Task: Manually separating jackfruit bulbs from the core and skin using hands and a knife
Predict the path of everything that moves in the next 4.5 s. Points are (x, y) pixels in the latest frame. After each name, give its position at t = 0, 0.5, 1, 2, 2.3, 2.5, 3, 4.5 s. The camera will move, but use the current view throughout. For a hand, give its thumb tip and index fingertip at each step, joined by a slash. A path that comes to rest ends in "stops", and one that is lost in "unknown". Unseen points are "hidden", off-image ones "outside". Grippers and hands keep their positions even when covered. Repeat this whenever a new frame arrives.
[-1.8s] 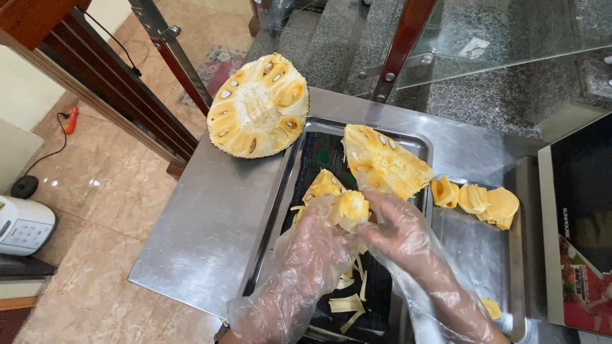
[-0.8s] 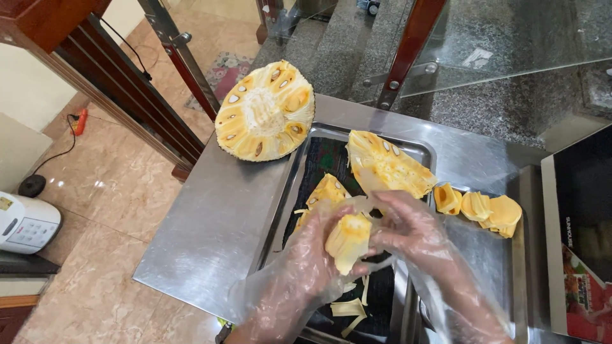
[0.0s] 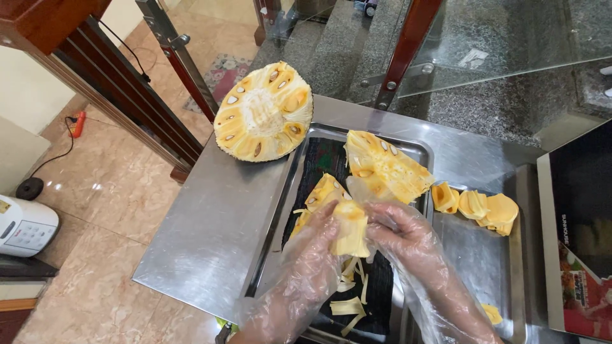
yellow jackfruit bulb: (350, 228) (350, 225) (352, 226) (352, 230) (345, 230) (331, 229) (324, 222) (340, 236)
thick pale jackfruit fiber strip: hidden hidden hidden hidden (369, 235) (366, 234) (363, 224) (366, 223)
left hand: (338, 222)/(335, 197) (329, 219)/(336, 199) (338, 226)/(342, 202) (342, 243)/(339, 208) (342, 242)/(339, 206) (321, 223)/(323, 204) (300, 215)/(321, 202) (328, 215)/(347, 206)
right hand: (367, 232)/(366, 205) (368, 231)/(369, 206) (372, 234)/(373, 211) (368, 243)/(369, 215) (371, 237)/(369, 214) (381, 234)/(379, 213) (386, 236)/(389, 203) (375, 251)/(364, 209)

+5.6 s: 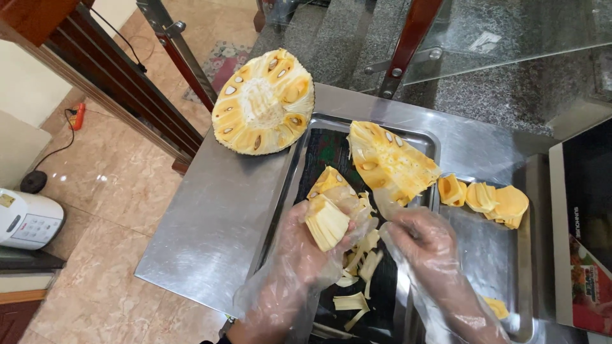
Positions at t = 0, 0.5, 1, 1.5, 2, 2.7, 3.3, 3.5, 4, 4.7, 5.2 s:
yellow jackfruit bulb: (326, 223) (342, 233) (344, 233) (343, 232) (344, 230) (331, 225) (336, 229) (338, 230) (343, 235) (342, 236) (331, 229)
left hand: (310, 204)/(339, 201) (334, 228)/(340, 209) (337, 234)/(342, 213) (338, 234)/(340, 212) (345, 237)/(335, 210) (304, 209)/(338, 194) (315, 212)/(344, 197) (318, 214)/(342, 198) (328, 227)/(334, 210) (327, 224)/(332, 212) (316, 217)/(342, 205)
right hand: (386, 229)/(384, 219) (359, 238)/(360, 233) (362, 245)/(363, 238) (362, 241)/(362, 237) (367, 237)/(365, 237) (356, 245)/(357, 233) (358, 246)/(360, 238) (358, 247)/(361, 239) (367, 245)/(360, 244) (369, 243)/(366, 248) (370, 238)/(365, 235)

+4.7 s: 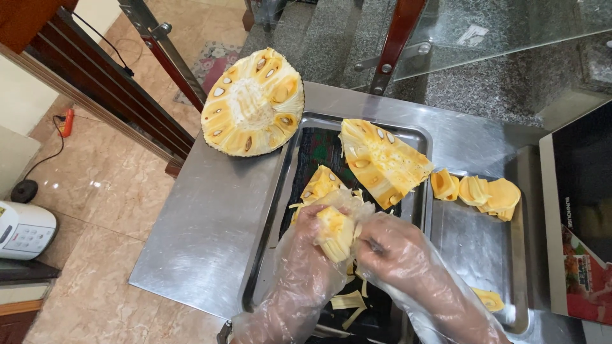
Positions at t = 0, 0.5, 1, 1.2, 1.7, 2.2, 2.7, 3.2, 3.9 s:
yellow jackfruit bulb: (335, 233) (323, 226) (307, 223) (322, 227) (345, 242) (326, 230) (330, 232) (341, 259) (378, 295)
left hand: (319, 222)/(324, 209) (307, 215)/(334, 202) (286, 209)/(321, 193) (304, 211)/(333, 198) (329, 221)/(341, 215) (306, 205)/(333, 199) (307, 215)/(336, 204) (319, 245)/(327, 220) (355, 293)/(365, 259)
right hand: (361, 239)/(359, 244) (362, 234)/(358, 231) (386, 241)/(389, 243) (394, 236)/(385, 228) (367, 251)/(368, 234) (419, 244)/(393, 224) (392, 259)/(377, 238) (368, 277)/(364, 264) (408, 311)/(404, 300)

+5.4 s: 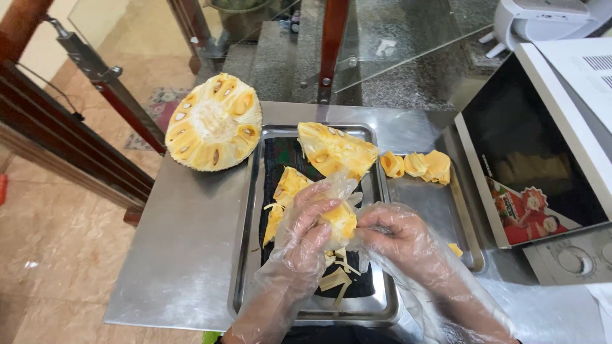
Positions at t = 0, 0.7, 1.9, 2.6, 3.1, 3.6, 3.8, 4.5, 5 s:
yellow jackfruit bulb: (338, 223) (329, 207) (330, 206) (328, 208) (332, 209) (332, 208) (333, 209) (333, 211) (324, 204)
left hand: (328, 230)/(337, 207) (312, 196)/(324, 182) (309, 188)/(324, 183) (310, 189)/(322, 185) (316, 192)/(323, 185) (315, 191)/(319, 184) (317, 194)/(321, 186) (322, 198)/(326, 186) (307, 186)/(328, 183)
right hand: (354, 235)/(353, 231) (366, 224)/(366, 219) (352, 226)/(353, 213) (352, 224)/(350, 214) (350, 224)/(348, 213) (352, 224)/(347, 213) (353, 224)/(351, 222) (354, 222)/(348, 216) (363, 218)/(366, 213)

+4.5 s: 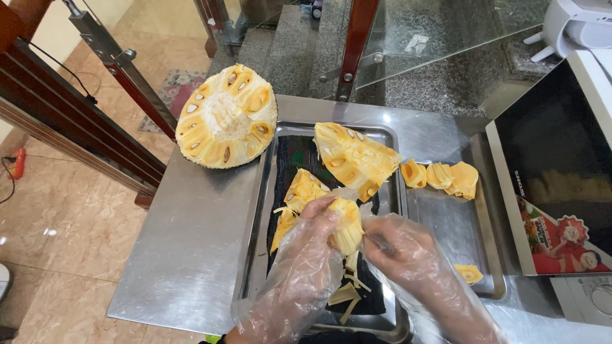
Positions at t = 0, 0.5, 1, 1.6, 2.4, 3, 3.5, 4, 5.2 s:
yellow jackfruit bulb: (345, 226) (336, 219) (318, 219) (315, 220) (337, 237) (347, 237) (347, 235) (347, 237) (341, 234)
left hand: (335, 213)/(340, 198) (319, 199)/(341, 195) (289, 206)/(322, 191) (294, 196)/(322, 194) (327, 221)/(348, 215) (340, 228)/(353, 219) (339, 225)/(351, 215) (340, 228)/(351, 217) (332, 222)/(347, 218)
right hand: (366, 239)/(361, 232) (377, 236)/(381, 231) (380, 227)/(383, 225) (379, 231)/(372, 227) (356, 245)/(355, 226) (364, 244)/(364, 235) (363, 243)/(364, 234) (361, 245)/(364, 239) (375, 236)/(372, 230)

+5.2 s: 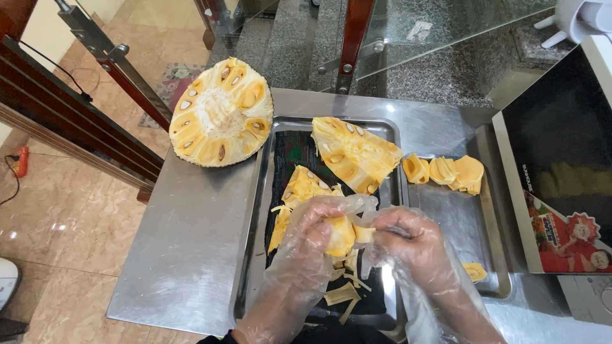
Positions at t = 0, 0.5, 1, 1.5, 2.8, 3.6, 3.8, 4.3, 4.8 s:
yellow jackfruit bulb: (338, 236) (317, 228) (297, 220) (321, 236) (338, 252) (331, 246) (326, 245) (301, 229) (300, 213)
left hand: (328, 224)/(345, 219) (291, 210)/(318, 202) (275, 201)/(302, 190) (309, 213)/(343, 182) (341, 218)/(364, 196) (323, 211)/(346, 187) (315, 215)/(340, 182) (278, 202)/(317, 189) (277, 189)/(307, 185)
right hand: (375, 237)/(371, 231) (385, 227)/(386, 219) (386, 233)/(385, 232) (378, 236)/(374, 223) (361, 247)/(356, 237) (372, 232)/(370, 224) (378, 225)/(379, 220) (386, 226)/(387, 220) (370, 233)/(369, 226)

